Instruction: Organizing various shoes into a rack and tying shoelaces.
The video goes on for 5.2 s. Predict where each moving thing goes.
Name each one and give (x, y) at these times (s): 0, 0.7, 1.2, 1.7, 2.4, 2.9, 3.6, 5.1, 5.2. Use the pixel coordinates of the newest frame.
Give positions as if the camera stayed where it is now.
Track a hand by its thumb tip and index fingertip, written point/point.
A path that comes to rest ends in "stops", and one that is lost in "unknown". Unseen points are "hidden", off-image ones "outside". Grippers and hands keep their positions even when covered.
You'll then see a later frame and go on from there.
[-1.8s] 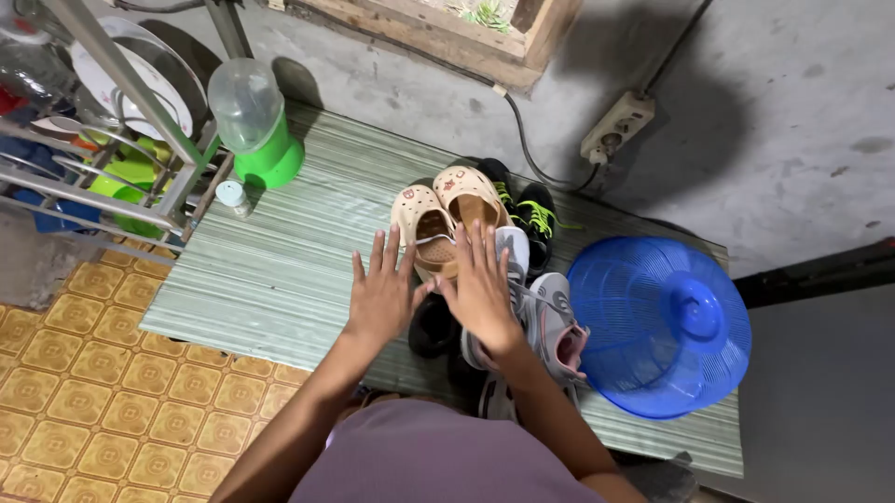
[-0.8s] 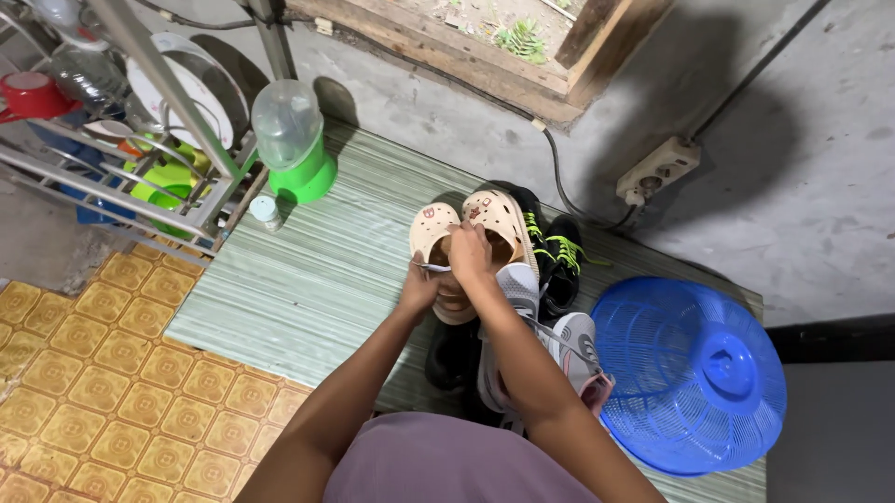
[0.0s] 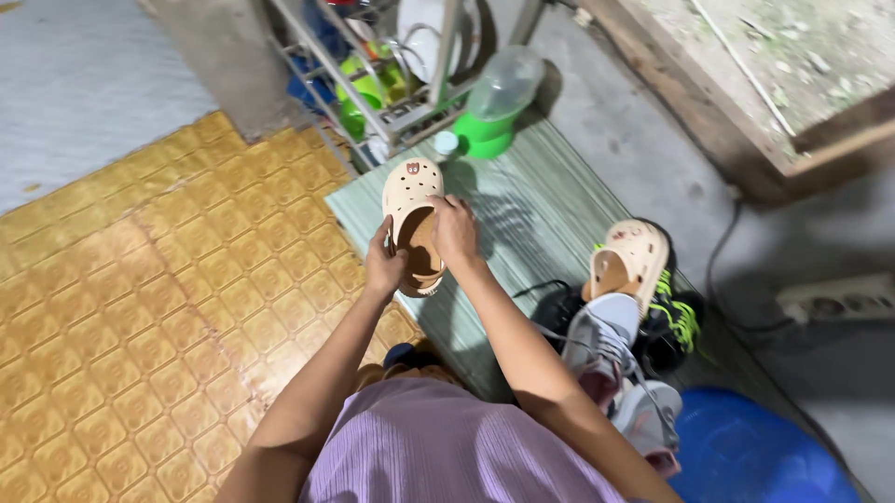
cream clog with one charm: (414, 224) (383, 242) (387, 231) (369, 225) stops
cream clog with star charm: (625, 268) (625, 268) (625, 268) (625, 268) (623, 235) (622, 233) (574, 174) (425, 248) (425, 248)
left hand: (403, 253)/(387, 217) (369, 272)/(359, 233) (375, 262)/(357, 231) (473, 240)/(477, 213) (615, 260)/(628, 244) (613, 256)/(622, 238) (568, 224)/(564, 195) (411, 317)/(411, 294) (410, 313)/(414, 291)
right hand: (438, 211)/(430, 197) (394, 231)/(385, 219) (398, 243)/(402, 210) (516, 234)/(524, 221) (651, 249)/(669, 241) (645, 249)/(681, 233) (600, 215)/(623, 183) (447, 284)/(454, 262) (447, 288)/(448, 268)

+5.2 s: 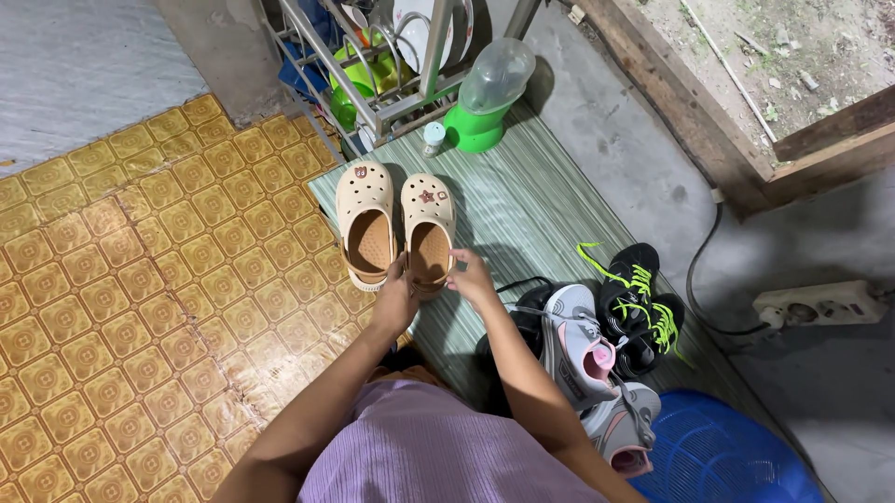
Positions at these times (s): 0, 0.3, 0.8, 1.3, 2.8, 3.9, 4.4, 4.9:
cream clog with one charm: (366, 222) (366, 222) (366, 222) (366, 222) (375, 222) (381, 239) (374, 240) (371, 234)
left hand: (413, 293)/(418, 273) (412, 279)/(419, 268) (423, 226)/(421, 220) (423, 220)/(420, 209) (368, 265)/(365, 250) (364, 227)/(367, 215) (356, 247)/(335, 243) (363, 270)/(350, 259)
right hand: (448, 272)/(449, 252) (446, 281)/(449, 269) (448, 233)/(448, 227) (435, 226)/(439, 209) (393, 263)/(389, 250) (387, 224)/(388, 210) (445, 220)/(449, 207) (434, 266)/(453, 253)

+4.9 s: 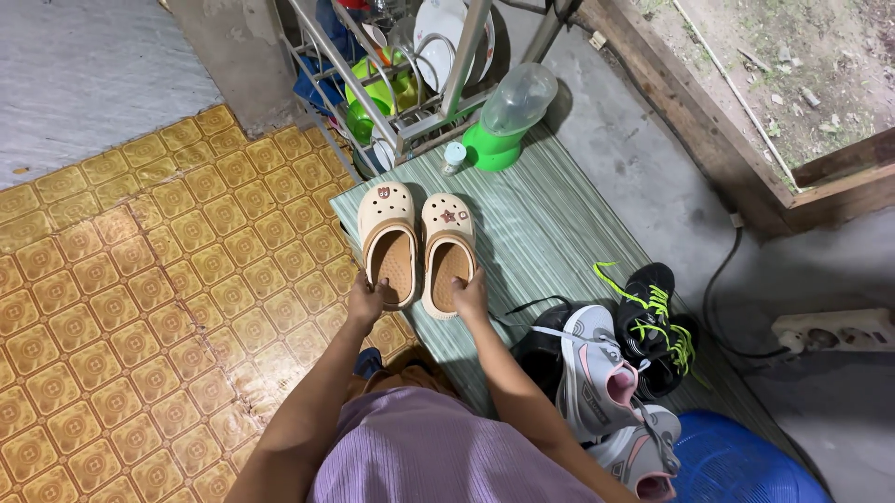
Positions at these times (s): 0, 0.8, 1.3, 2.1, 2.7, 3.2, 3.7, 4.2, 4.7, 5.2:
cream clog with one charm: (389, 242) (307, 257) (31, 385) outside outside outside outside hidden hidden hidden
cream clog with star charm: (449, 253) (364, 265) outside outside outside hidden hidden hidden hidden hidden
left hand: (384, 278)/(372, 266) (297, 307)/(281, 290) (44, 456)/(14, 445) outside outside outside outside unknown
right hand: (453, 276)/(472, 263) (399, 277)/(404, 249) (179, 343)/(170, 311) outside outside outside outside unknown

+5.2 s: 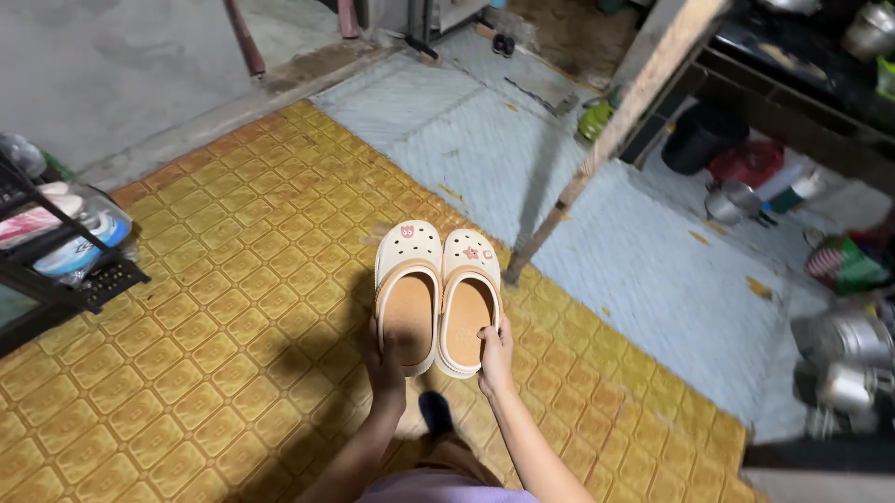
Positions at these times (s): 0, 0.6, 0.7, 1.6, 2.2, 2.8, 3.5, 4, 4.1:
cream clog with one charm: (407, 292) (328, 156) (294, 137) outside outside outside outside outside outside
cream clog with star charm: (468, 299) (375, 141) (342, 118) outside outside outside outside outside outside
left hand: (390, 334)/(375, 316) (329, 204)/(311, 199) (298, 184)/(281, 180) (180, 9)/(165, 8) outside outside outside outside outside
right hand: (482, 332)/(487, 306) (398, 182)/(394, 177) (368, 164)/(363, 156) outside outside outside outside outside outside

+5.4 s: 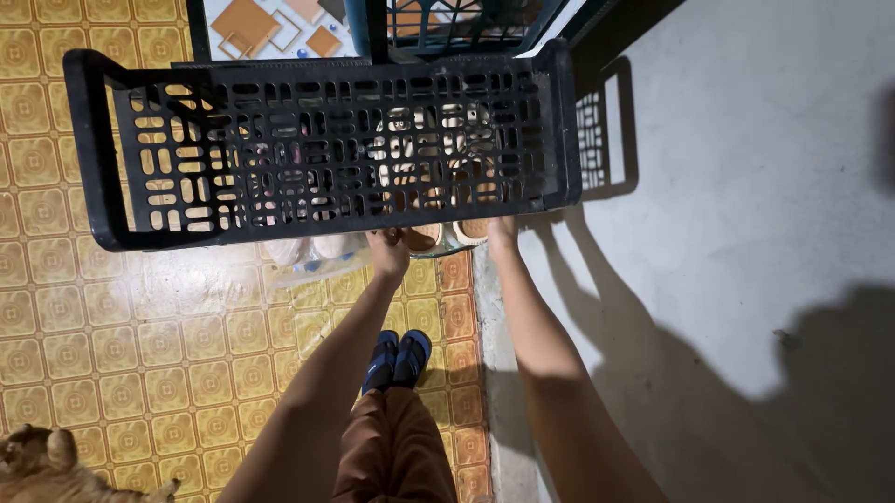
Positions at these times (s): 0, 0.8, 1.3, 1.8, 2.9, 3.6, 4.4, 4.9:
cream clog with one charm: (411, 182) (412, 181) (434, 194) (434, 194) (434, 194) hidden hidden hidden
cream clog with star charm: (473, 176) (473, 179) (487, 194) (487, 194) (487, 194) hidden hidden hidden
left hand: (403, 228)/(394, 216) (409, 230)/(388, 208) (428, 358)/(411, 310) outside/(381, 431) outside outside outside outside
right hand: (494, 199)/(495, 191) (485, 219)/(494, 215) (467, 354)/(491, 315) (441, 484)/(476, 434) outside outside outside outside

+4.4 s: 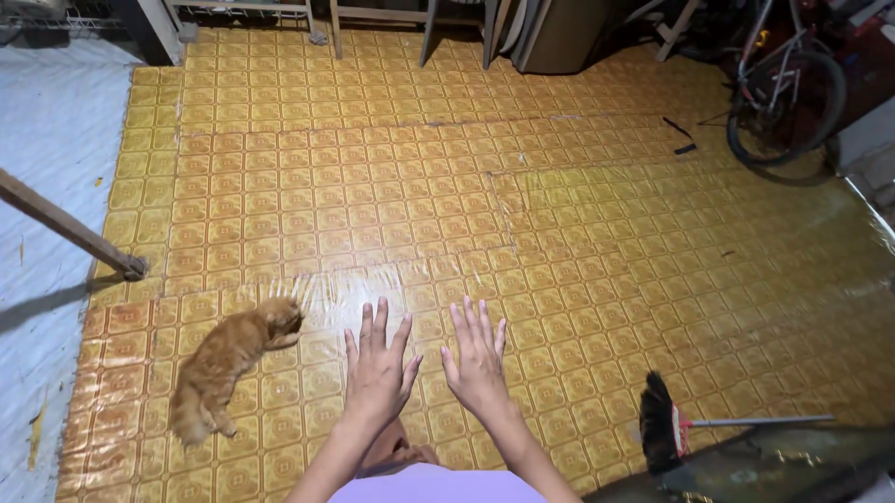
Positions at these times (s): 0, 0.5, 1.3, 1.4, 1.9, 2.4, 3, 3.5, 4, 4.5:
left hand: (420, 360)/(408, 316) (402, 209)/(394, 173) (421, 66)/(413, 41) (421, 56)/(413, 30) outside outside outside outside outside outside
right hand: (444, 349)/(456, 305) (428, 212)/(436, 173) (436, 74)/(441, 43) (436, 60)/(441, 31) outside outside outside outside outside outside

